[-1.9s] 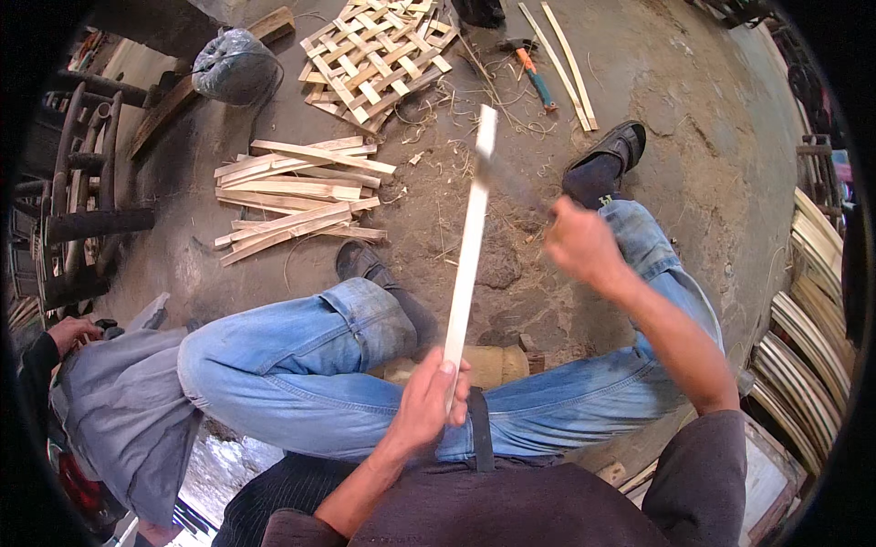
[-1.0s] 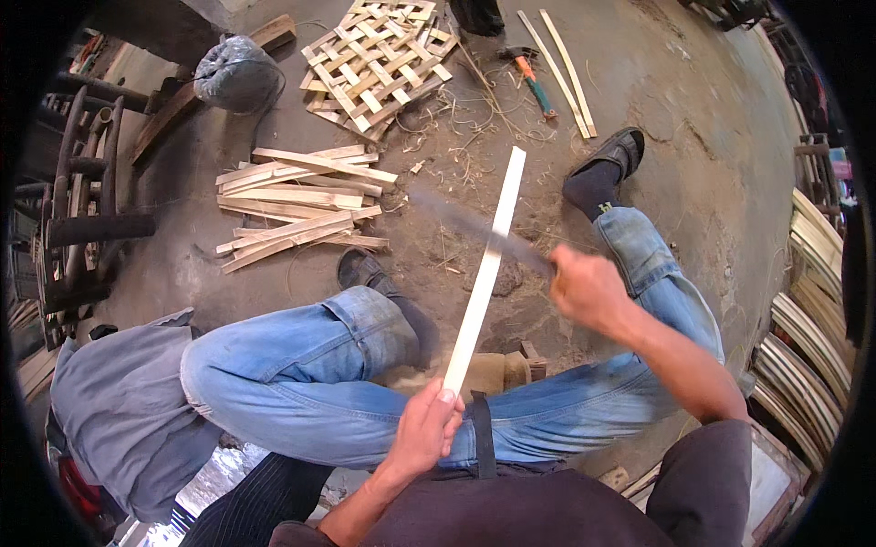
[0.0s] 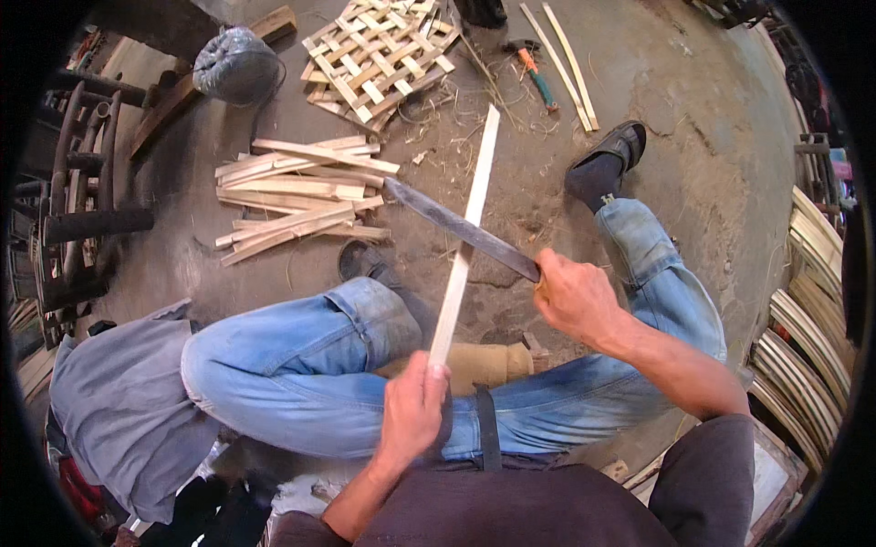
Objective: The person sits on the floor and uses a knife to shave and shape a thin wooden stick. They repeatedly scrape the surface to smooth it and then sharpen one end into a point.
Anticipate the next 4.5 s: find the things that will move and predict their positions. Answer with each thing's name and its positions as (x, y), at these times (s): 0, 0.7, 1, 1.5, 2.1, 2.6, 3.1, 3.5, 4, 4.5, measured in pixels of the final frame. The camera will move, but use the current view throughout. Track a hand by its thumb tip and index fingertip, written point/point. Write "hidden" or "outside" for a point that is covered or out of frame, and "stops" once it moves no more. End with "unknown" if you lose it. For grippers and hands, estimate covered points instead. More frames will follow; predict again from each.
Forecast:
thin pale wooden strip: (463, 257) (480, 288) (444, 315) (453, 323) (468, 342) (448, 323) (442, 315) (460, 336) stops
large knife with wooden handle: (493, 249) (525, 194) (457, 324) (472, 353) (504, 274) (476, 357) (472, 331) (480, 327) (500, 284) (512, 203)
left hand: (438, 366)/(436, 377) (459, 390)/(475, 392) (446, 364)/(459, 373) (450, 374)/(458, 384) (460, 395)/(467, 407) (446, 380)/(457, 387) (439, 384)/(449, 389) (450, 399)/(459, 405) (451, 415)/(461, 420) (451, 378)/(474, 383)
right hand: (536, 299)/(542, 290) (483, 234)/(490, 221) (496, 354)/(506, 330) (525, 353)/(528, 342) (554, 307)/(556, 296) (526, 353)/(530, 344) (525, 333)/(529, 323) (531, 330)/(538, 320) (550, 303)/(557, 292) (481, 240)/(495, 232)

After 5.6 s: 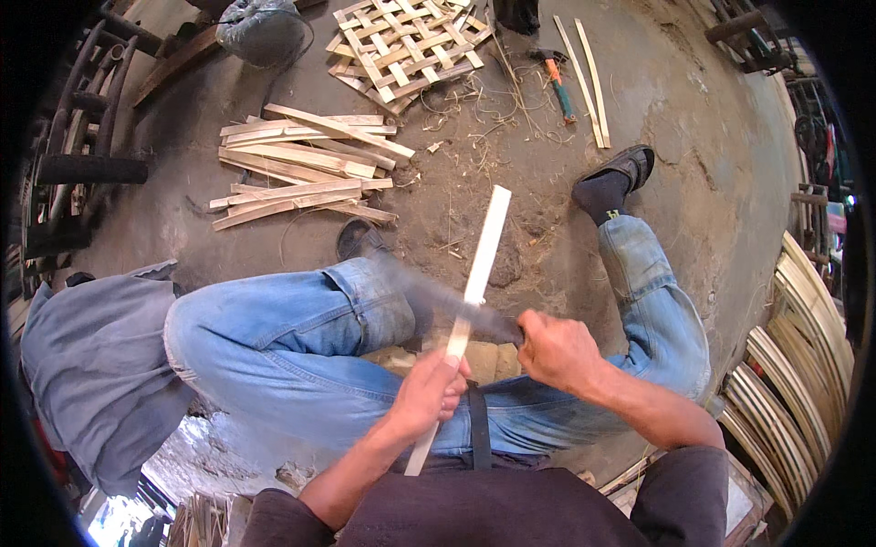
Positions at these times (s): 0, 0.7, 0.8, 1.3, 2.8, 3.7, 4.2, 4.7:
thin pale wooden strip: (461, 330) (473, 338) (476, 337) (452, 326) (461, 330) (432, 316) (436, 326) (443, 323)
large knife with wooden handle: (482, 319) (519, 251) (586, 223) (520, 247) (531, 253) (458, 321) (473, 299) (472, 321)
left hand: (454, 355)/(462, 371) (464, 371)/(472, 386) (466, 376)/(472, 393) (451, 354)/(469, 361) (462, 372)/(474, 384) (445, 338)/(453, 353) (443, 347)/(452, 362) (449, 349)/(458, 365)
right hand: (528, 340)/(532, 333) (564, 274)/(568, 262) (580, 242)/(587, 229) (497, 272)/(513, 258) (526, 278)/(545, 257) (510, 331)/(518, 321) (524, 310)/(533, 301) (533, 305)/(539, 295)

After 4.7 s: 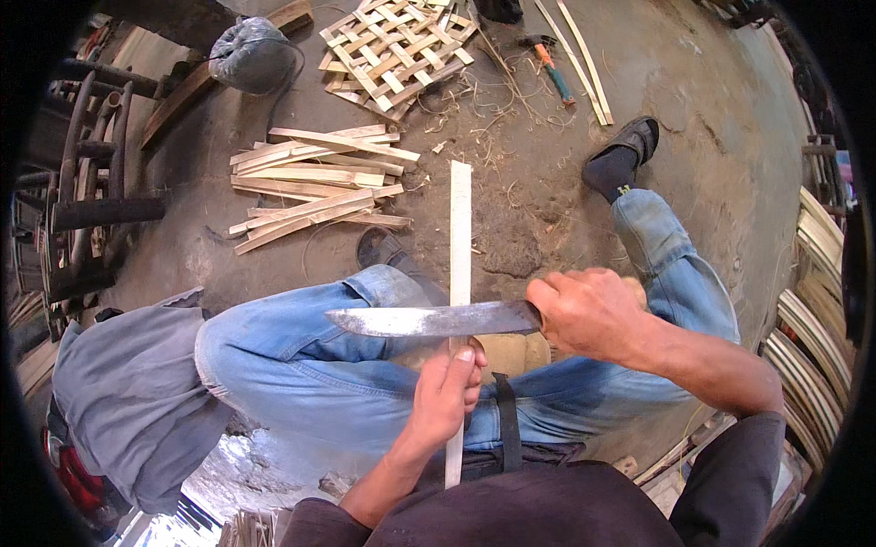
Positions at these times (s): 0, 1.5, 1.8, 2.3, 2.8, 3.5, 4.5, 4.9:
thin pale wooden strip: (460, 324) (479, 339) (465, 323) (470, 325) (475, 326) (465, 318) (480, 326) (478, 329)
large knife with wooden handle: (489, 319) (526, 136) (491, 315) (510, 264) (514, 248) (470, 280) (500, 256) (501, 240)
left hand: (468, 349)/(480, 363) (473, 359)/(497, 366) (459, 355)/(476, 364) (465, 356)/(482, 368) (467, 358)/(483, 372) (469, 312)/(488, 323) (482, 328)/(499, 344) (482, 327)/(498, 343)
right hand: (548, 296)/(552, 285) (579, 196)/(585, 187) (544, 323)/(547, 314) (564, 273)/(566, 265) (576, 243)/(576, 232) (528, 286)/(537, 268) (574, 247)/(578, 236) (578, 226)/(582, 213)

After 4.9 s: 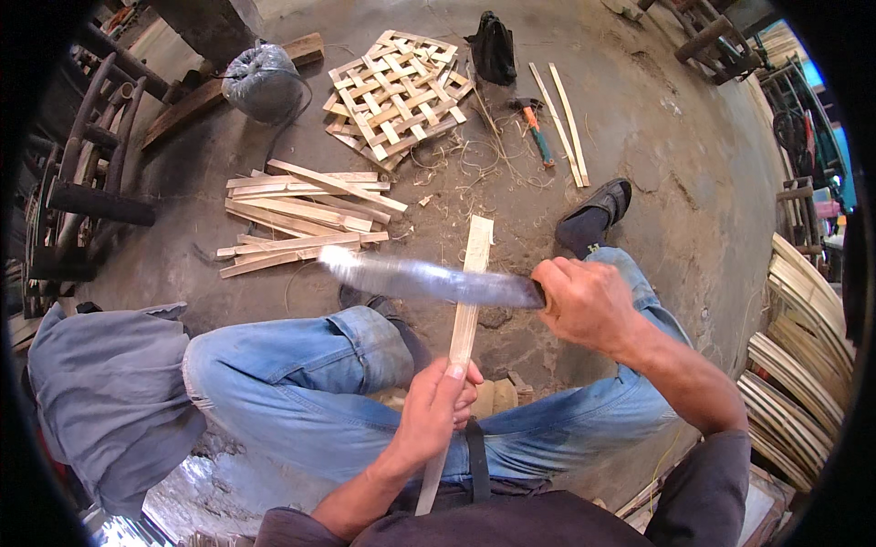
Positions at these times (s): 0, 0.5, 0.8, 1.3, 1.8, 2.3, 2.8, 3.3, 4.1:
large knife with wooden handle: (482, 287) (484, 254) (497, 238) (516, 185) (494, 272) (479, 338) (499, 282) (509, 230) (490, 334)
left hand: (460, 362)/(474, 377) (465, 353)/(480, 350) (457, 362)/(470, 344) (472, 347)/(491, 344) (460, 345)/(474, 367) (461, 349)/(475, 361) (464, 343)/(479, 352) (461, 346)/(475, 353) (468, 353)/(475, 369)
right hand: (551, 277)/(556, 266) (548, 275)/(553, 264) (552, 281)/(552, 268) (484, 271)/(501, 251) (561, 289)/(565, 284) (544, 323)/(547, 313) (562, 297)/(566, 288) (564, 270)/(570, 259) (544, 335)/(549, 326)

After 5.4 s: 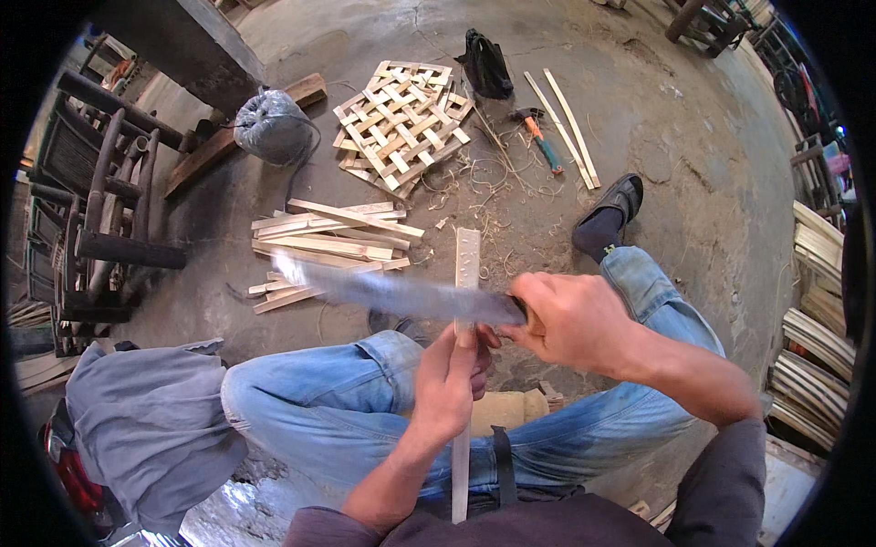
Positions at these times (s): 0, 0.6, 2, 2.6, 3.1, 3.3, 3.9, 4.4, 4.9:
thin pale wooden strip: (464, 369) (482, 364) (475, 372) (473, 371) (473, 387) (472, 378) (472, 381) (478, 381) (471, 378)
large knife with wooden handle: (458, 304) (504, 283) (507, 242) (483, 299) (644, 105) (511, 311) (506, 292) (516, 287) (541, 209)
left hand: (466, 324)/(489, 338) (493, 323)/(514, 339) (483, 337)/(505, 348) (479, 307)/(503, 327) (486, 328)/(506, 345) (474, 320)/(497, 338) (477, 320)/(498, 337) (489, 321)/(503, 336) (480, 318)/(498, 330)
right hand: (523, 312)/(529, 296) (566, 273)/(568, 264) (563, 266)/(574, 253) (548, 304)/(560, 287) (649, 185)/(649, 174) (591, 278)/(593, 271) (575, 295)/(579, 287) (586, 264)/(589, 259) (585, 246)/(587, 240)

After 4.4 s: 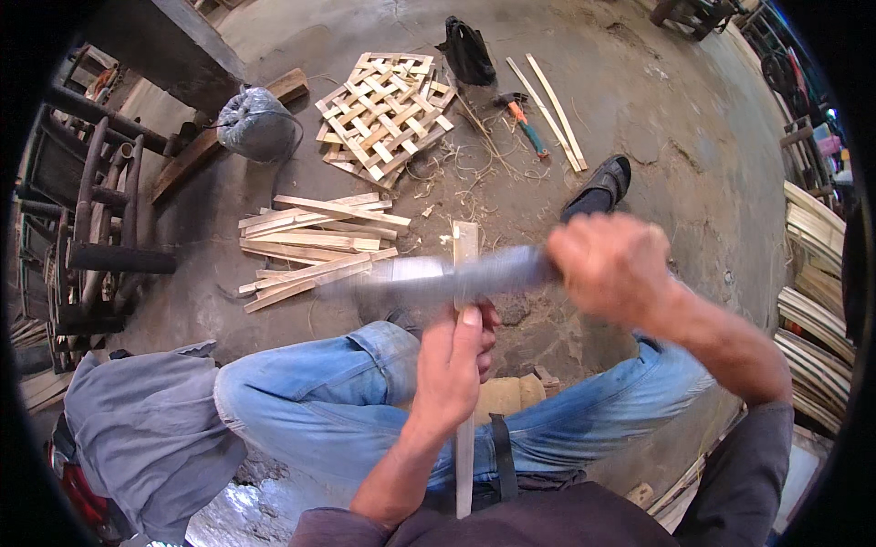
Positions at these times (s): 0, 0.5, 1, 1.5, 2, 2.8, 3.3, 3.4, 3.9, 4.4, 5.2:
thin pale wooden strip: (465, 369) (458, 366) (465, 360) (482, 282) (481, 288) (462, 278) (460, 295) (468, 296) (449, 281) (448, 280) (451, 328)
large knife with wooden handle: (500, 271) (521, 190) (514, 185) (530, 101) (506, 256) (472, 368) (489, 272) (515, 208) (516, 196) (472, 319) (481, 297)
left hand: (473, 307)/(489, 322) (464, 305)/(483, 317) (474, 311)/(500, 307) (470, 433)/(470, 417) (456, 391)/(481, 413) (446, 389)/(465, 405) (437, 421)/(456, 439) (437, 429)/(455, 447) (424, 374)/(439, 366) (419, 360)/(432, 368) (444, 342)/(466, 343)
right hand: (571, 244)/(573, 239) (569, 227)/(570, 220) (542, 229)/(547, 218) (493, 137)/(507, 132) (542, 290)/(545, 282) (521, 359)/(525, 348) (539, 276)/(542, 265) (548, 257)/(551, 245) (547, 241)/(553, 222) (519, 338)/(520, 330) (465, 321)/(477, 293)

